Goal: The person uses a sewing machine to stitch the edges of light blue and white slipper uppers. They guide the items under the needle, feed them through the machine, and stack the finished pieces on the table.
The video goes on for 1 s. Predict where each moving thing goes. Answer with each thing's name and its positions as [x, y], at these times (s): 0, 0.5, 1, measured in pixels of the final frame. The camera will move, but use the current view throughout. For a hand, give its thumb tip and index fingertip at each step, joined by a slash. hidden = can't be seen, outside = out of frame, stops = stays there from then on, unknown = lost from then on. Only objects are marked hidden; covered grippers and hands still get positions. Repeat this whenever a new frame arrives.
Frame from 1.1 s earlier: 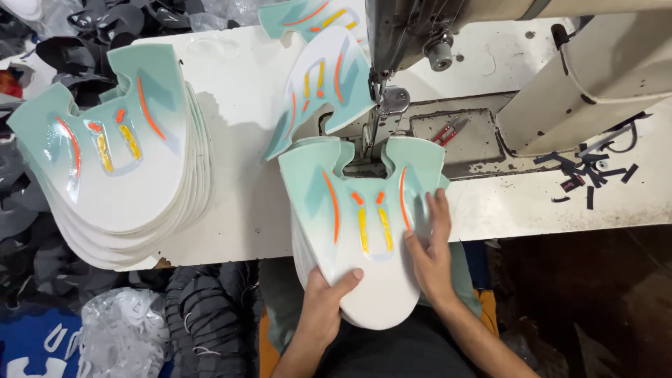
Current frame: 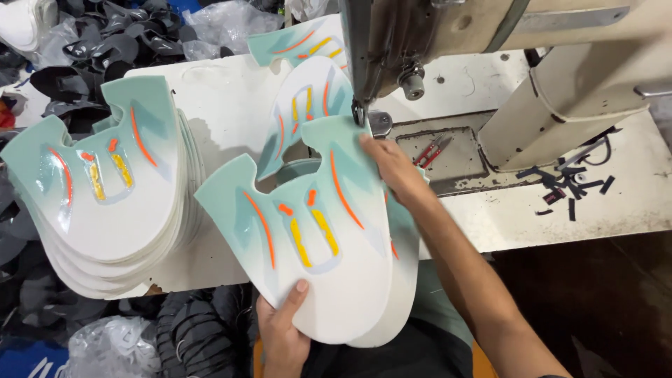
metal sewing machine lever: [655, 89] [618, 122] [645, 81]
right hand: [366, 146]/[359, 158] [580, 118]/[617, 107] [365, 108]/[372, 80]

